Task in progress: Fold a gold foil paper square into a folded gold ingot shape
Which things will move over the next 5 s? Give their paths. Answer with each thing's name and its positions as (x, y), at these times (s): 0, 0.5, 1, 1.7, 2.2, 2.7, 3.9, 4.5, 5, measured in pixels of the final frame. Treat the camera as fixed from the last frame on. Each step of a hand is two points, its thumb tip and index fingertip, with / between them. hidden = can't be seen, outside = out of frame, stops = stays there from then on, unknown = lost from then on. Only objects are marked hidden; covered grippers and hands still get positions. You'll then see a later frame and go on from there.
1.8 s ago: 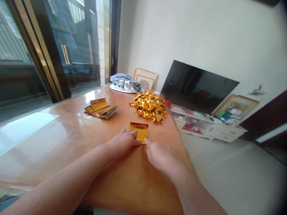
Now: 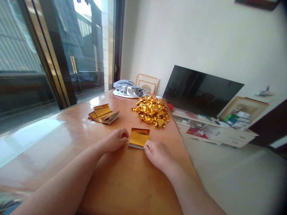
gold foil paper sheet: (139, 139) (142, 135) (141, 132) (143, 133) (145, 136) (141, 140) stops
left hand: (125, 140)/(127, 140) (130, 135)/(130, 133) (141, 137)/(137, 140) (133, 136)/(133, 136) (138, 141)/(139, 142) (137, 148)/(139, 149) (131, 145)/(131, 146) (129, 146)/(132, 146) (129, 143)/(137, 142)
right hand: (146, 146)/(147, 150) (144, 143)/(144, 144) (141, 144)/(140, 141) (142, 142)/(140, 140) (155, 131)/(150, 129) (144, 152)/(145, 149) (146, 146)/(147, 149) (146, 148)/(147, 149) (148, 147)/(146, 148)

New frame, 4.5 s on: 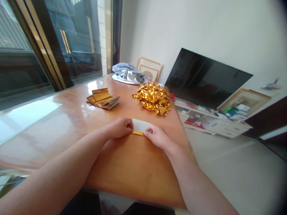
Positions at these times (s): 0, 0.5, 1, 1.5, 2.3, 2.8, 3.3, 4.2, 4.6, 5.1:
left hand: (130, 131)/(132, 132) (129, 128)/(138, 127) (136, 134)/(141, 135) (141, 137)/(142, 137) (139, 139)/(145, 137) (139, 139)/(145, 137) (137, 136)/(136, 138) (139, 132)/(138, 132) (141, 130)/(137, 133) (132, 124)/(128, 128)
right hand: (147, 133)/(147, 135) (148, 133)/(147, 134) (149, 134)/(148, 133) (148, 134)/(150, 134) (150, 140)/(147, 141) (151, 138)/(147, 138) (147, 135)/(148, 138) (145, 130)/(145, 134) (146, 130)/(147, 134) (152, 128)/(151, 131)

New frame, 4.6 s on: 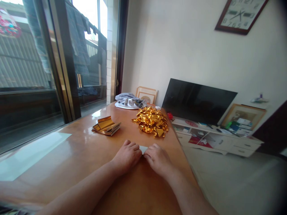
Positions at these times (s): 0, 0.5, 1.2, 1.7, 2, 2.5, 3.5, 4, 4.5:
gold foil paper sheet: (142, 150) (143, 148) (143, 149) (142, 148) (142, 143) (143, 143) (138, 163) stops
left hand: (141, 155)/(138, 158) (133, 149)/(130, 153) (139, 151)/(137, 155) (138, 150)/(141, 149) (140, 148)/(136, 151) (139, 150)/(137, 147) (132, 152)/(134, 153) (132, 152)/(135, 154) (131, 155)/(135, 156)
right hand: (146, 155)/(147, 159) (152, 152)/(152, 155) (149, 152)/(149, 155) (148, 151)/(147, 154) (150, 150)/(149, 153) (137, 158)/(139, 158) (144, 160)/(148, 153) (141, 161)/(140, 154) (141, 161)/(140, 155)

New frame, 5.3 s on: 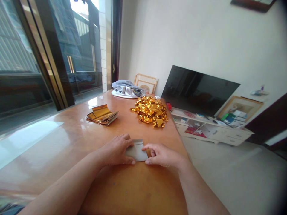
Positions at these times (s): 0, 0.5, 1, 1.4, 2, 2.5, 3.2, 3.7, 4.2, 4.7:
gold foil paper sheet: (137, 151) (136, 147) (138, 144) (137, 145) stops
left hand: (135, 164)/(135, 149) (137, 154)/(136, 150) (137, 144)/(134, 148) (134, 142)/(128, 150) (129, 145)/(128, 152) (129, 146)/(129, 150) (127, 147)/(132, 150) (129, 147)/(132, 151) (128, 148)/(134, 150) (129, 147)/(134, 150)
right hand: (147, 164)/(142, 152) (146, 152)/(142, 153) (143, 145)/(145, 147) (143, 144)/(145, 143) (143, 143)/(148, 152) (143, 145)/(148, 153) (143, 145)/(146, 149) (140, 152)/(141, 151) (139, 154)/(141, 147) (137, 154)/(141, 148)

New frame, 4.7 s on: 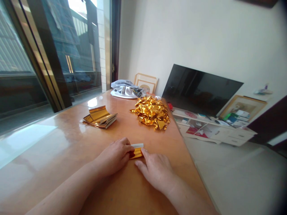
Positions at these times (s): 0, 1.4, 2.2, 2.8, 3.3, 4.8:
left hand: (129, 153)/(135, 156) (123, 153)/(127, 150) (120, 149)/(126, 151) (128, 151)/(130, 157) (129, 154)/(130, 158) (127, 158)/(135, 161)

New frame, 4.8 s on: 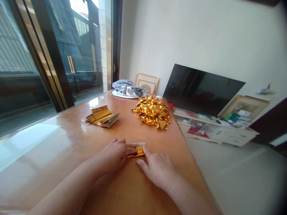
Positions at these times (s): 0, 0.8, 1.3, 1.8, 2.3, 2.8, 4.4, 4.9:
right hand: (140, 160)/(146, 152) (142, 161)/(147, 148) (138, 170)/(142, 153) (144, 162)/(149, 157) (134, 169)/(138, 160) (130, 172)/(132, 160) (137, 165)/(136, 162) (149, 157)/(149, 159)

